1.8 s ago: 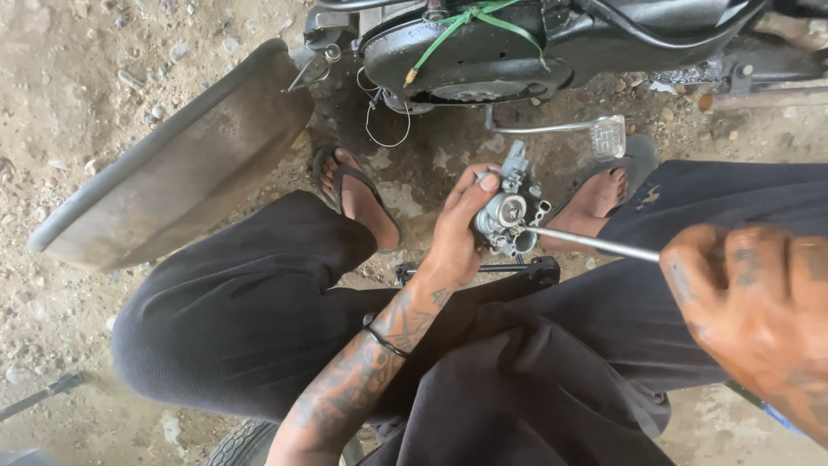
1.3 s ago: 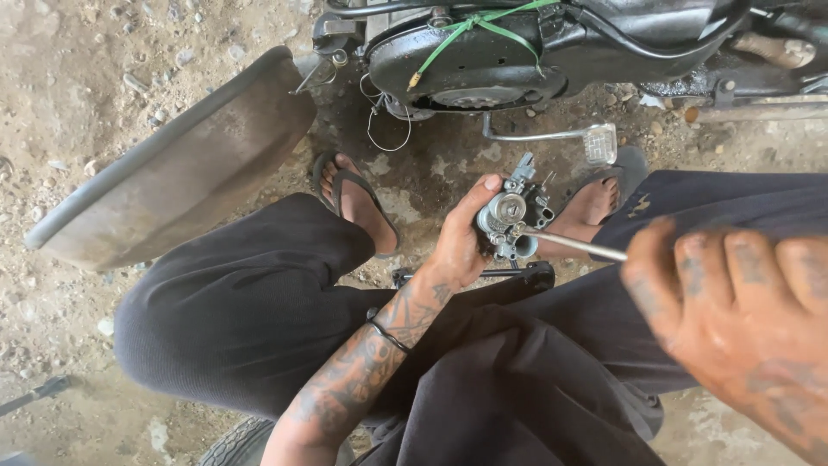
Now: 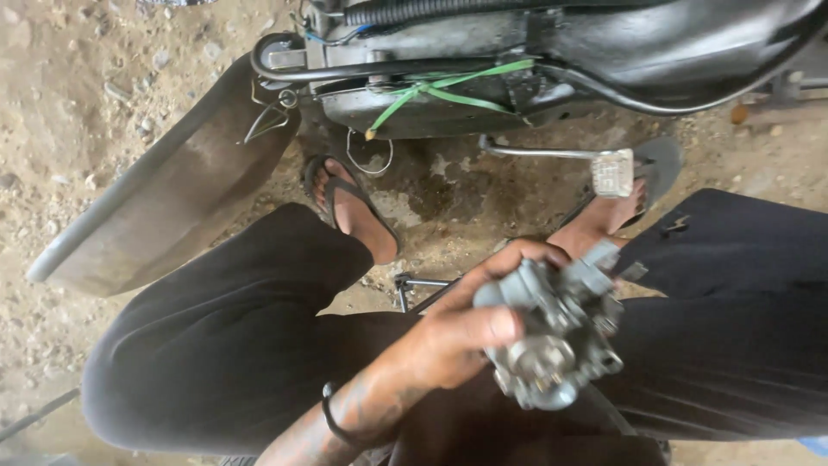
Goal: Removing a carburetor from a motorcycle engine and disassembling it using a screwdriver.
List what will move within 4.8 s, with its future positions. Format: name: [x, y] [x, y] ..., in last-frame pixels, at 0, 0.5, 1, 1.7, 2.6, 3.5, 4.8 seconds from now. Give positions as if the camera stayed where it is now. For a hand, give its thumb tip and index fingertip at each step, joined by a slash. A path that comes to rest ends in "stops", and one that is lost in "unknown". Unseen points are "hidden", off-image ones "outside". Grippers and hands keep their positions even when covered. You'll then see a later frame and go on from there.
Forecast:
silver metal carburetor: [550, 330] [501, 264] [479, 250] [464, 248] [472, 258] stops
red and yellow handled screwdriver: hidden hidden hidden [824, 205] [673, 291] [606, 414] [591, 397]
left hand: [515, 326]/[566, 271] [474, 225]/[513, 230] [452, 212]/[501, 208] [434, 212]/[476, 209] [449, 216]/[480, 217] stops

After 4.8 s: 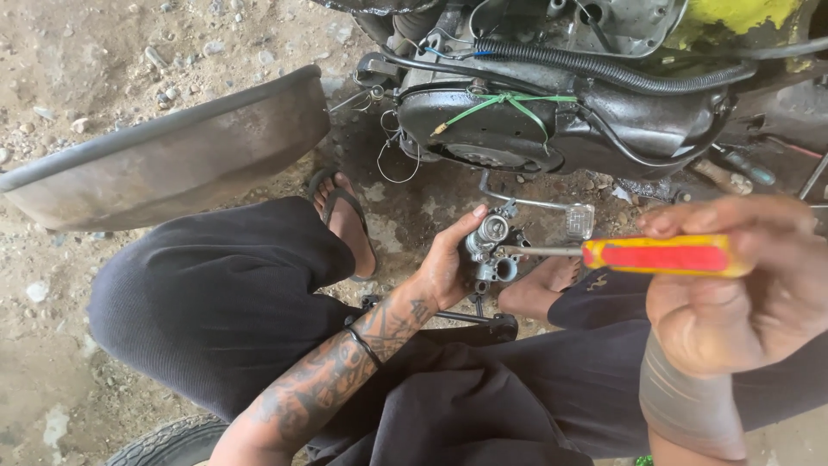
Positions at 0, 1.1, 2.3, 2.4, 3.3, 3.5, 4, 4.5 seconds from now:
silver metal carburetor: [492, 246] [495, 247] [498, 248] [499, 248] [502, 253] stops
red and yellow handled screwdriver: [627, 254] [637, 266] [650, 254] [651, 261] [653, 255] [662, 259] [664, 252] [682, 251]
left hand: [485, 209]/[502, 221] [488, 209]/[504, 223] [495, 210]/[514, 228] [495, 210]/[512, 228] [496, 217]/[518, 232] [498, 215]/[518, 231] [499, 219]/[512, 234] [505, 221]/[514, 234]
right hand: [725, 279]/[748, 250] [738, 290]/[776, 245] [777, 288]/[811, 220] [750, 302]/[773, 255] [770, 281]/[792, 227] [725, 307]/[782, 243] [730, 267]/[797, 228] [731, 266]/[784, 211]

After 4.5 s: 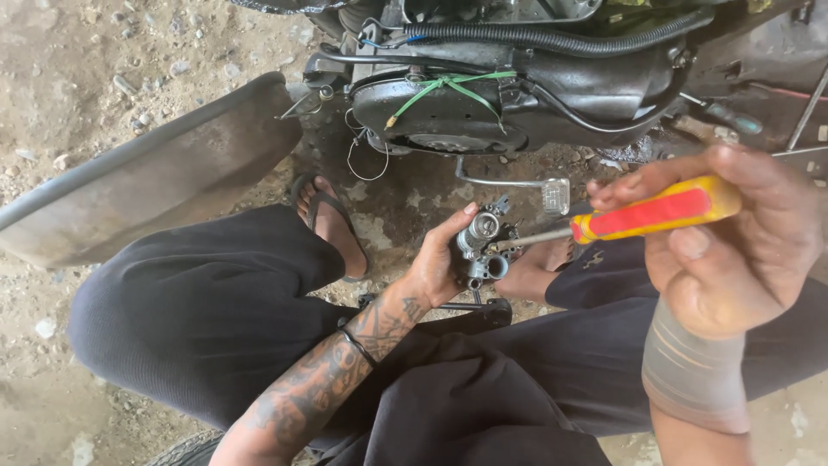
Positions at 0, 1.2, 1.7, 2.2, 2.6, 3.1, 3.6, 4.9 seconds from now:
red and yellow handled screwdriver: [618, 221] [759, 199] [745, 140] [722, 119] [728, 124] stops
left hand: [474, 207]/[487, 219] [472, 213]/[493, 223] [477, 207]/[512, 222] [473, 198]/[505, 208] [474, 199]/[492, 220] [478, 208]/[495, 227] [476, 205]/[494, 227] [486, 209]/[500, 232]
right hand: [681, 230]/[722, 166] outside/[816, 169] [799, 132]/[799, 142] [746, 120]/[753, 121] [506, 254]/[507, 235] [517, 261]/[511, 251] [534, 258]/[524, 265] [487, 270]/[505, 256]

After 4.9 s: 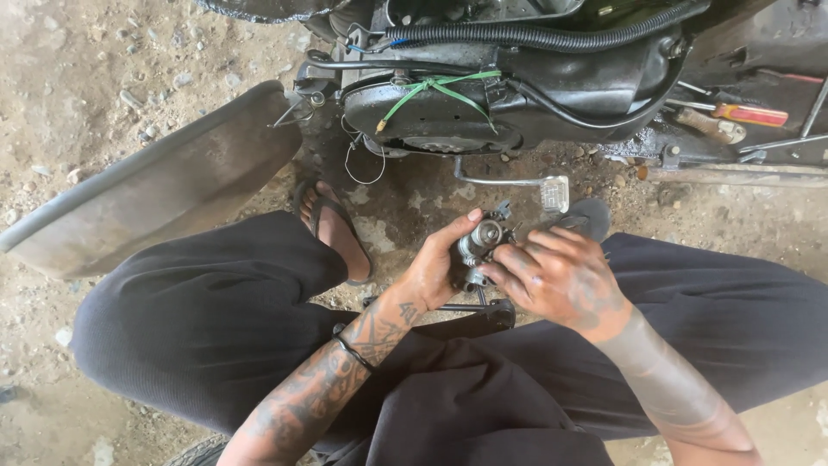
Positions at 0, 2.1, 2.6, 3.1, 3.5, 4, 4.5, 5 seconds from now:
silver metal carburetor: [483, 246] [467, 245] [472, 243] [472, 249] [462, 244] [459, 237] [465, 235] [466, 237]
left hand: [482, 207]/[498, 230] [462, 203]/[484, 222] [467, 197]/[491, 223] [461, 208]/[486, 221] [447, 213]/[478, 220] [440, 210]/[471, 214] [443, 207]/[486, 208] [442, 210]/[486, 206]

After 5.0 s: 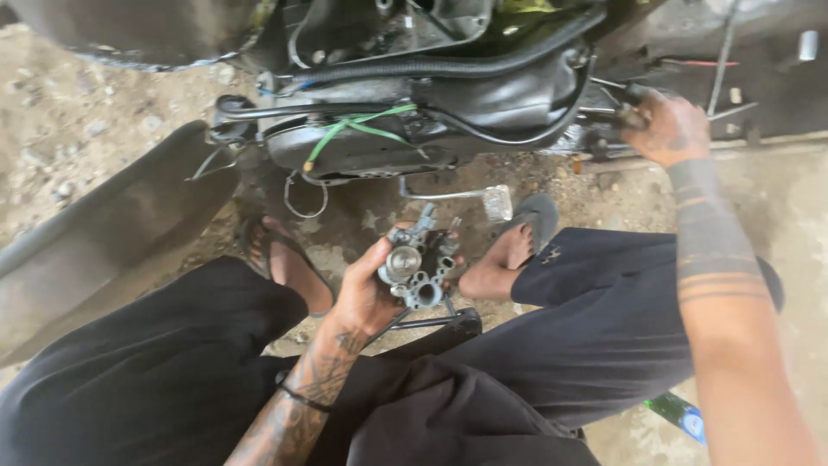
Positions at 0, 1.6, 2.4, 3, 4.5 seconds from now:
silver metal carburetor: [417, 265] [416, 265] [395, 301] [397, 304] [429, 293]
wooden handled screwdriver: [631, 116] [626, 235] [496, 348] [487, 360] [463, 312]
left hand: [387, 243]/[431, 230] [407, 249]/[409, 236] [402, 303]/[394, 272] [403, 307]/[396, 276] [430, 273]/[421, 269]
right hand: [626, 121]/[643, 120] [637, 254]/[616, 240] [538, 352]/[497, 297] [532, 360]/[489, 306] [496, 293]/[508, 285]

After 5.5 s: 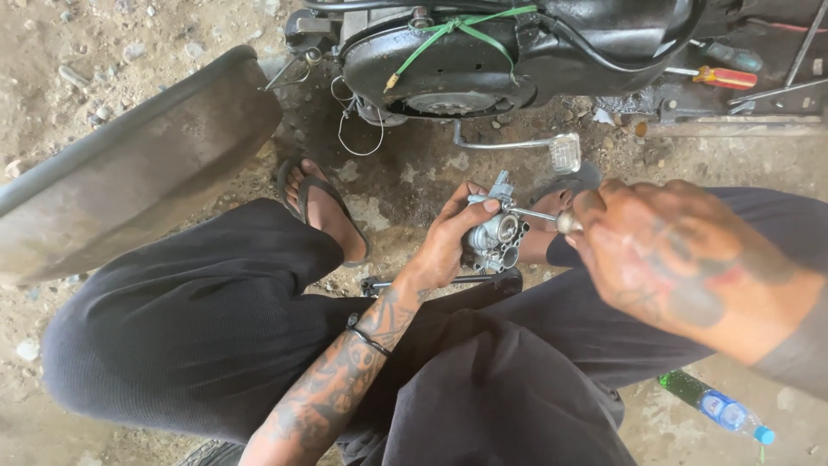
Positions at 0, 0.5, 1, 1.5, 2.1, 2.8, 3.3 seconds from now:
wooden handled screwdriver: [572, 223] [569, 212] [600, 224] [554, 274] [607, 259] [610, 266] [565, 204]
left hand: [494, 205]/[483, 207] [501, 204]/[490, 203] [489, 193]/[489, 203] [482, 192]/[486, 202] [493, 212]/[486, 209] [489, 212]/[482, 206] [499, 214]/[492, 209]
right hand: [645, 189]/[603, 186] [616, 237]/[645, 218] [580, 232]/[612, 211] [542, 288]/[563, 263] [569, 239]/[605, 281] [570, 242]/[586, 265] [573, 224]/[601, 191]

